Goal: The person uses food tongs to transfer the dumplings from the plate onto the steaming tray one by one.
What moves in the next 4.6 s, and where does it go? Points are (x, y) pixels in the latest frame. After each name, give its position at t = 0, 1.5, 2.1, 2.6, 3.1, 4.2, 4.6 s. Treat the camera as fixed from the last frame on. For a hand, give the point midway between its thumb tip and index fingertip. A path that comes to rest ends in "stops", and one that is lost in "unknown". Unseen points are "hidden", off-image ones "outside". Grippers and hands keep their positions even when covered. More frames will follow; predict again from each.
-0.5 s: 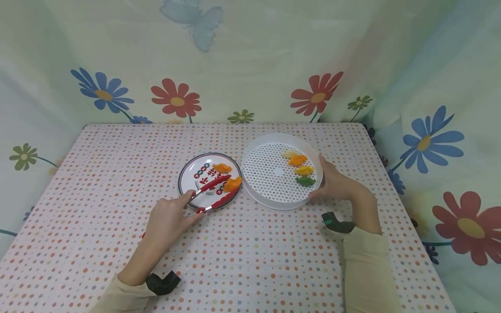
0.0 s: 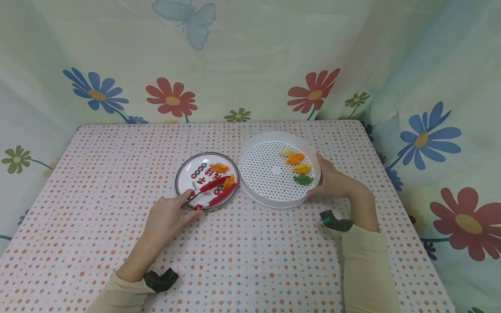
red food tongs: (207, 194) (255, 161) (255, 160) (252, 157) (198, 176) (196, 177) (213, 171)
orange dumpling: (229, 183) (273, 157) stops
orange dumpling: (219, 168) (219, 168) (219, 168) (219, 168) (219, 168) (218, 169) (231, 177)
left hand: (209, 202) (259, 166) (259, 164) (254, 162) (196, 186) (198, 183) (212, 181)

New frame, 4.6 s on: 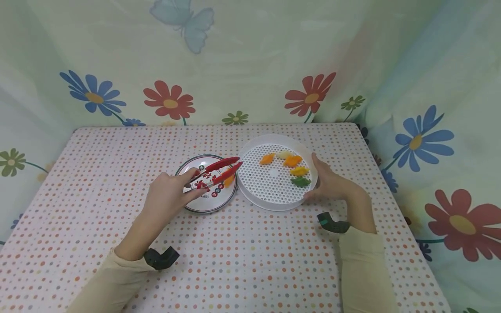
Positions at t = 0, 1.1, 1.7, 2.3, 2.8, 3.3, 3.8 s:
red food tongs: (211, 174) (195, 184) (214, 172) (260, 172) (259, 173) (213, 164) (204, 175)
orange dumpling: (229, 180) (219, 181) (241, 164) (279, 167) stops
left hand: (211, 183) (191, 188) (214, 178) (263, 174) (262, 176) (214, 176) (202, 185)

